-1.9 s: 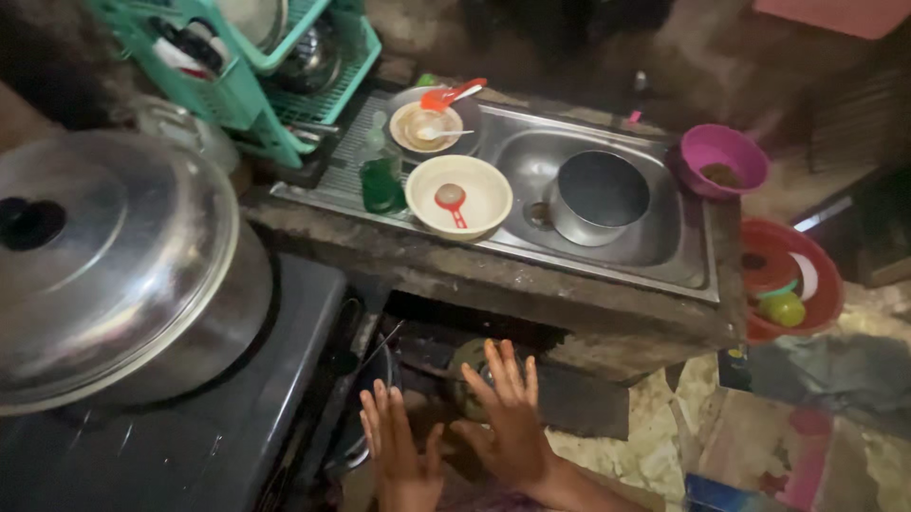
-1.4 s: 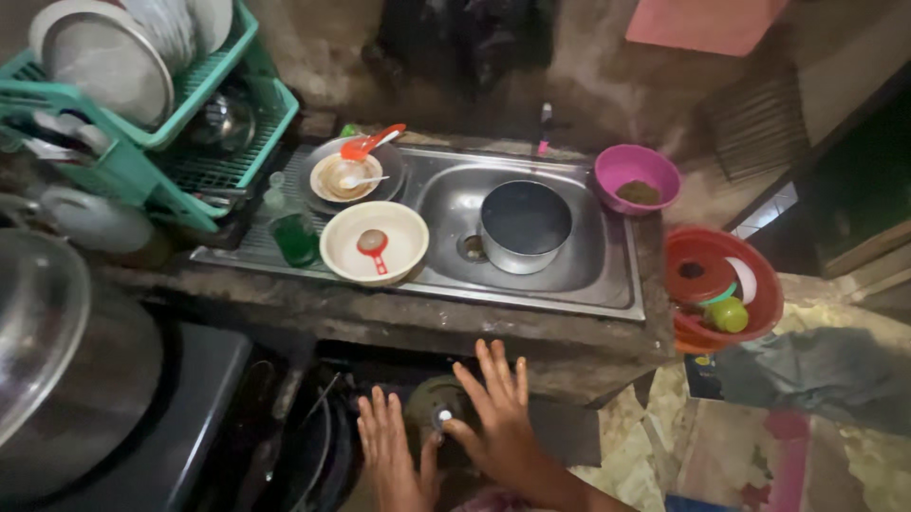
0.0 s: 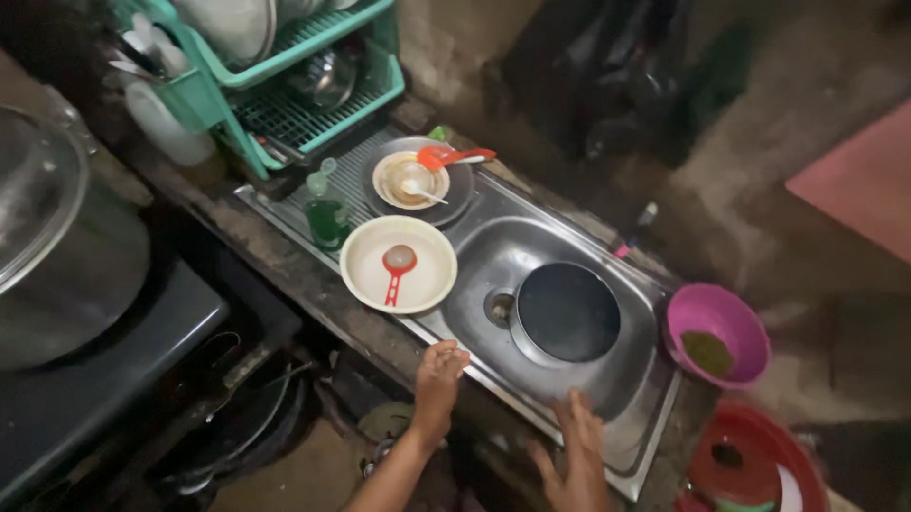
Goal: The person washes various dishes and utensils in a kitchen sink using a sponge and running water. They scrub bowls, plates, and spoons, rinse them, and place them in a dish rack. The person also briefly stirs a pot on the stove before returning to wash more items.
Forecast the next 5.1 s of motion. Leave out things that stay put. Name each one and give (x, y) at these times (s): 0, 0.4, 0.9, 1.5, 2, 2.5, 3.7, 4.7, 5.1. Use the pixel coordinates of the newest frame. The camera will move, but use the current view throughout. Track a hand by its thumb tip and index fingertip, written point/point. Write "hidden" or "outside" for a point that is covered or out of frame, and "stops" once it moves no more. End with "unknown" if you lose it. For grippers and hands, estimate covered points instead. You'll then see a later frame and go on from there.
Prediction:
cream plastic bowl: (399, 265) (399, 265) (389, 260) (392, 266) (395, 268) (363, 262) (350, 233) stops
green dish soap bottle: (326, 215) (326, 215) (326, 215) (318, 199) (301, 217) (245, 188) (579, 258) (698, 278) (721, 274)
pink plastic basin: (717, 336) (717, 336) (717, 336) (717, 336) hidden hidden (676, 329) (647, 372) (642, 355)
left hand: (462, 353)/(458, 344) (429, 322)/(431, 320) (349, 255)/(327, 252) (344, 195)/(291, 183) (295, 191)/(286, 193) (255, 147)/(239, 159) (614, 236)/(598, 236) (737, 268)/(730, 259) (766, 269)/(756, 255)
right hand: (532, 442)/(555, 400) (477, 367)/(487, 326) (443, 322)/(445, 292) (438, 289)/(451, 273) (436, 288)/(439, 281) (406, 286)/(408, 281) (676, 339)/(669, 333) (672, 407)/(673, 401) (674, 398)/(670, 397)

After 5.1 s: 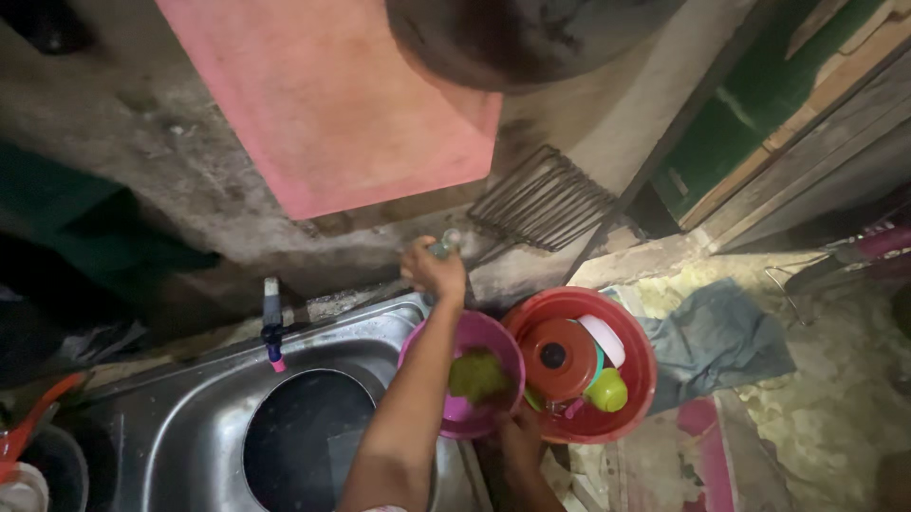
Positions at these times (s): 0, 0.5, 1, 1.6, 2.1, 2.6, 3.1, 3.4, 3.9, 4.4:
green dish soap bottle: (441, 263) (451, 278) (465, 292) stops
grey plate stacked with dishes: (26, 481) (26, 481) (26, 481) (26, 481) (26, 481) (26, 481) (57, 491) (62, 498) outside outside
left hand: (452, 241)/(432, 240) (467, 277)/(445, 252) (436, 339)/(405, 316) outside outside outside outside outside outside outside
right hand: (500, 413)/(498, 413) (507, 403)/(507, 405) (484, 443)/(478, 447) (262, 494)/(258, 455) outside outside outside outside outside outside

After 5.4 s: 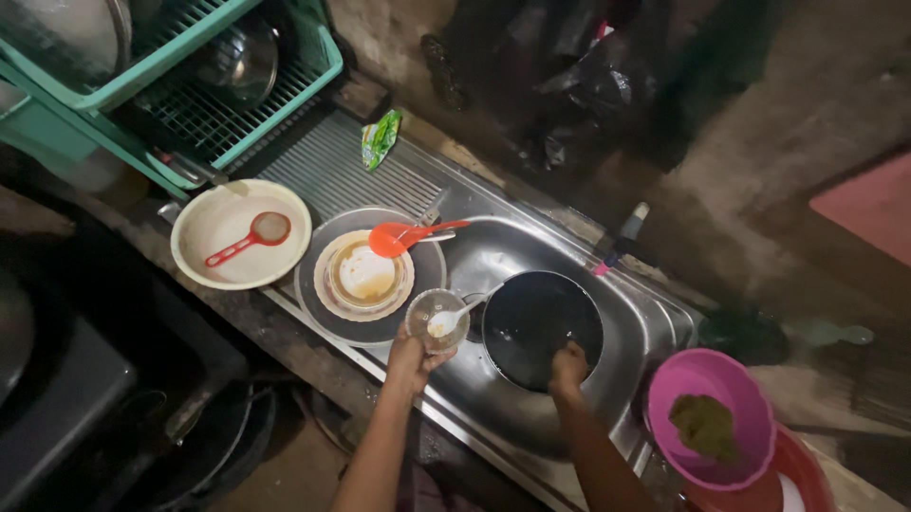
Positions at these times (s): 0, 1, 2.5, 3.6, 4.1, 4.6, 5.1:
small clear glass bowl: (437, 320) (446, 319) (454, 320) (627, 382) (611, 383) (595, 372) (582, 350)
white plastic spoon: (455, 314) (459, 302) hidden (721, 442) stops
green scouring sponge: (705, 427) (705, 427) (705, 427) (683, 404) (716, 418) (633, 390) (604, 365)
left hand: (430, 341)/(424, 310) (440, 318)/(434, 309) (445, 338)/(456, 298) (615, 349)/(644, 367) (609, 346)/(631, 362) (607, 342)/(628, 358) (595, 329)/(608, 334)
right hand: (554, 335)/(559, 328) (511, 337)/(501, 324) (475, 328)/(474, 319) (674, 391)/(682, 377) (707, 413)/(705, 390) (613, 421)/(642, 387) (596, 372)/(600, 358)

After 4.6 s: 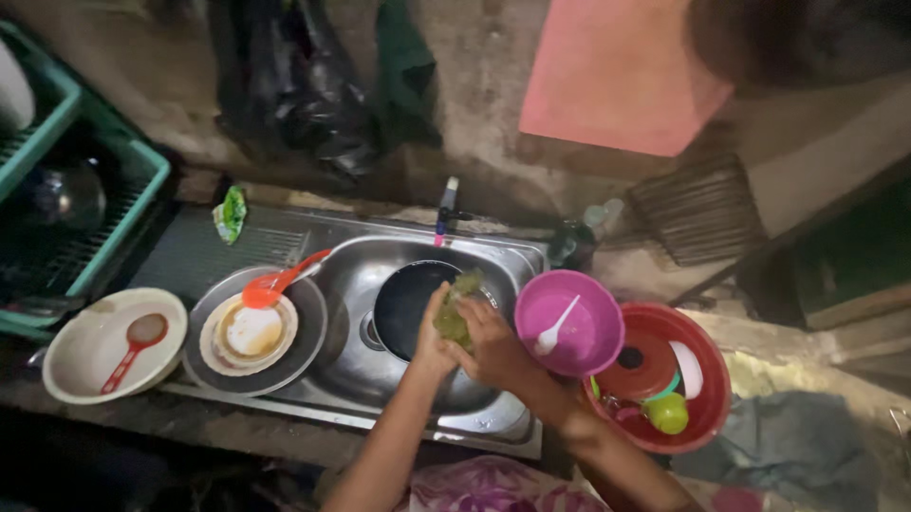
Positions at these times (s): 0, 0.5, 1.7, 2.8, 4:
small clear glass bowl: (458, 319) (439, 307) (418, 318) (401, 313) (401, 310)
green scouring sponge: (457, 311) (428, 307) (386, 344) (348, 354) (361, 322)
left hand: (442, 288)/(465, 293) (426, 281)/(441, 281) (397, 287)/(415, 291) (383, 290)/(400, 287) (378, 293)/(388, 286)
right hand: (453, 344)/(459, 306) (426, 312)/(433, 301) (395, 333)/(392, 320) (389, 323)/(385, 302) (386, 346)/(378, 327)

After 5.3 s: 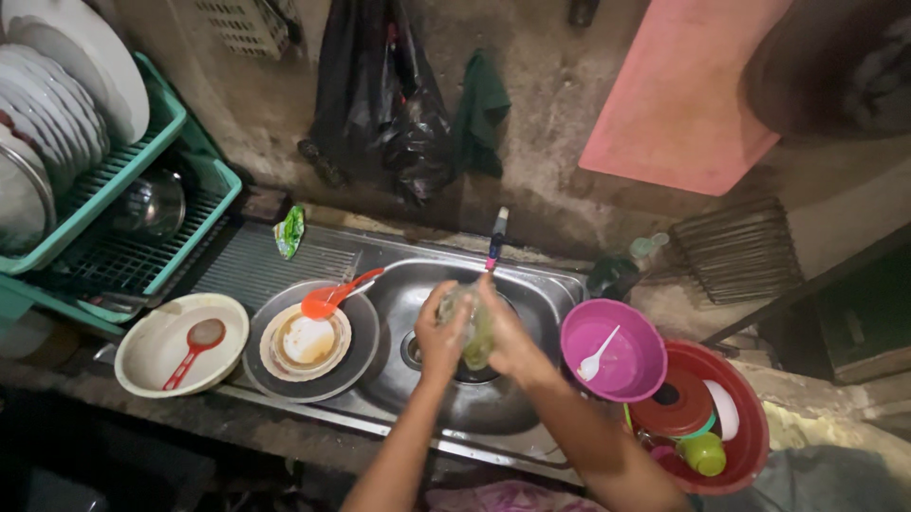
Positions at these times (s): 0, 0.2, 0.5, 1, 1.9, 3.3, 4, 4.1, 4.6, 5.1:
small clear glass bowl: (458, 316) (463, 313) (485, 313) (542, 334) (619, 342) (594, 347) (589, 337) stops
white plastic spoon: (598, 354) (598, 354) (598, 354) (598, 354) (607, 337) (396, 347) (398, 338) (395, 350) (392, 379) (404, 364)
green scouring sponge: (475, 334) (453, 331) (485, 327) (537, 340) (620, 353) (602, 360) stops
left hand: (464, 301)/(456, 286) (443, 285)/(461, 292) (465, 304)/(471, 295) (515, 320)/(531, 330) (585, 357)/(580, 356) (414, 341)/(411, 338) (412, 345)/(410, 343) (404, 345)/(401, 354) (392, 354)/(397, 358) (403, 368)/(408, 360)
right hand: (478, 288)/(460, 296) (438, 358)/(450, 310) (474, 300)/(471, 298) (520, 347)/(529, 337) (601, 354)/(607, 360) (575, 330)/(606, 331) (503, 334)/(496, 336) (484, 343)/(481, 346) (433, 343)/(429, 338) (420, 350)/(407, 349)

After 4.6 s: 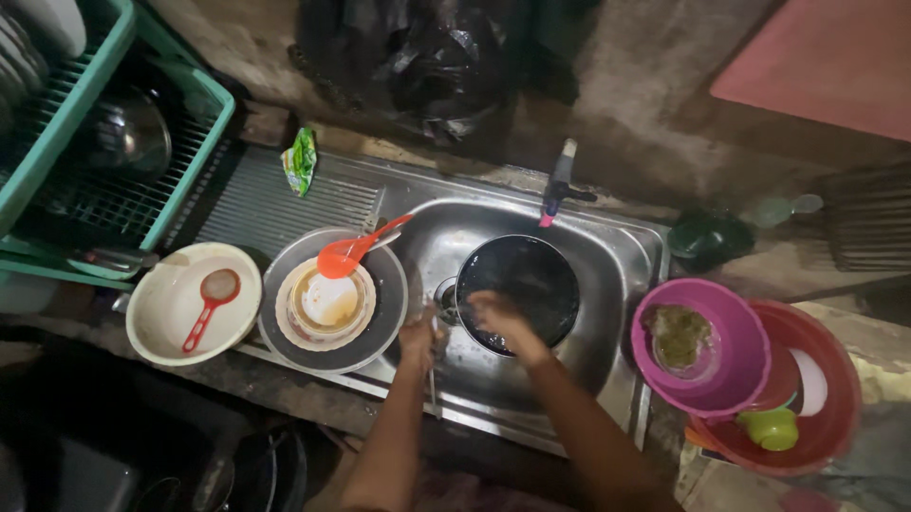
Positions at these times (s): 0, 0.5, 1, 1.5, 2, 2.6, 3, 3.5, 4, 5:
white plastic spoon: (433, 363) (445, 342) (495, 319) (578, 333) (646, 349) (648, 349) (654, 332) (684, 320) (689, 307) (667, 311)
green scouring sponge: (678, 336) (678, 336) (659, 322) (654, 311) (645, 313) (641, 314) (653, 311) (656, 310) (676, 304) (698, 345)
left hand: (429, 314)/(434, 318) (441, 328)/(446, 319) (504, 310)/(502, 309) (580, 334)/(582, 332) (634, 342)/(637, 349) (630, 345)/(641, 353) (637, 335)/(641, 345) (637, 349)/(639, 339) (679, 306)/(683, 306) (638, 303)/(637, 305)
right hand: (476, 306)/(470, 298) (463, 323)/(447, 320) (612, 304)/(614, 303) (666, 312)/(677, 308) (654, 331)/(661, 299) (651, 334)/(665, 306) (665, 306)/(641, 306) (658, 310)/(649, 304) (674, 316)/(675, 303) (712, 354)/(692, 346)

